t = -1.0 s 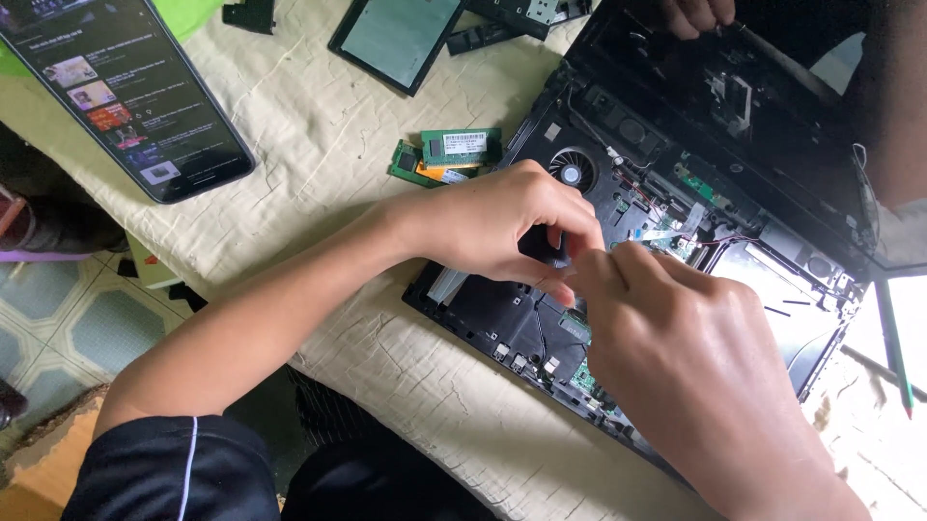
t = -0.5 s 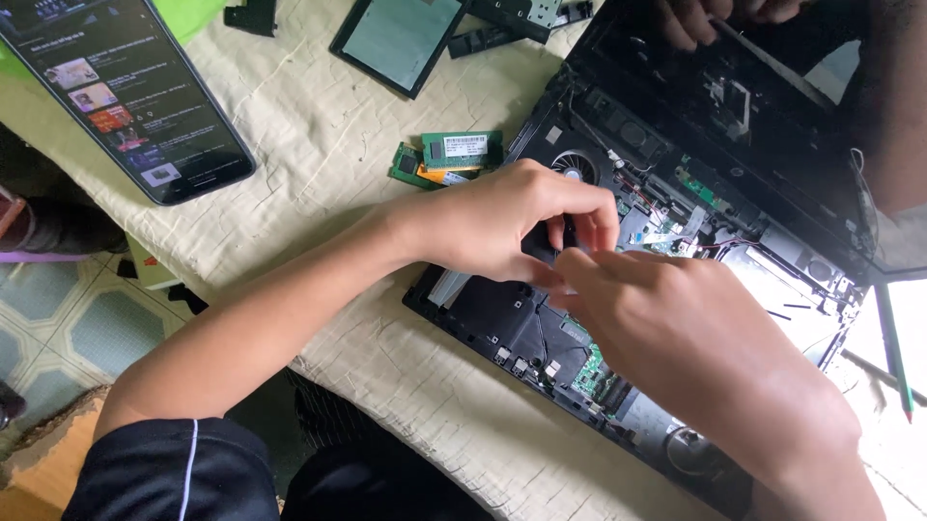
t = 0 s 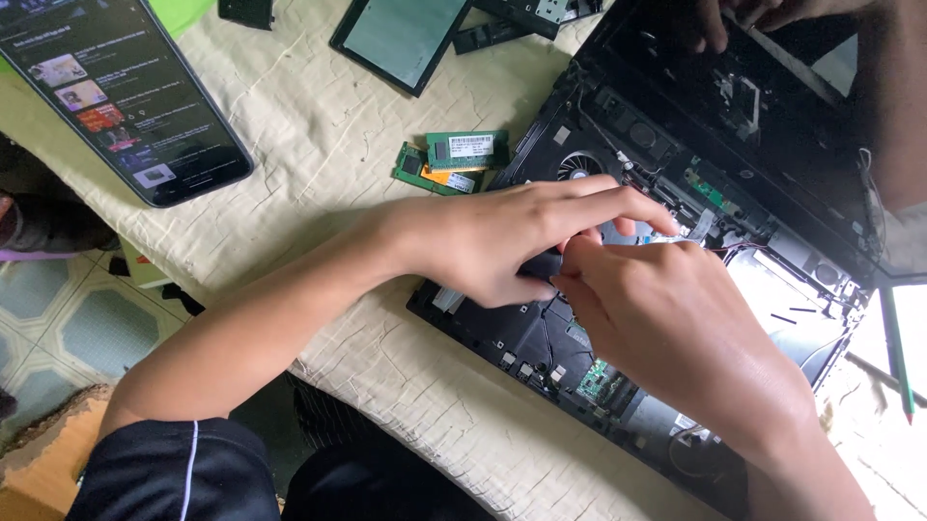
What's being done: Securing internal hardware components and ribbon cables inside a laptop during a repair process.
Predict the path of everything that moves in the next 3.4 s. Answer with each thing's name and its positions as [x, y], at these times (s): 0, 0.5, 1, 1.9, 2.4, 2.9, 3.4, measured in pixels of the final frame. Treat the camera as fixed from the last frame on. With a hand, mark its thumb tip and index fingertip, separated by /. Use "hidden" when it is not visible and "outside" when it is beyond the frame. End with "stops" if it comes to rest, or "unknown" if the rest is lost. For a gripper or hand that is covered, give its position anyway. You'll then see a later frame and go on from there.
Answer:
left hand: [549, 288]/[668, 236] [533, 216]/[611, 205] [532, 194]/[600, 206] [521, 207]/[559, 232] [519, 206]/[553, 230] [521, 213]/[553, 234] [544, 224]/[560, 244]
right hand: [575, 279]/[599, 297] [574, 267]/[594, 295] [593, 297]/[603, 306] [575, 286]/[593, 306] [581, 295]/[593, 300] [582, 289]/[601, 313] [618, 300]/[593, 312]

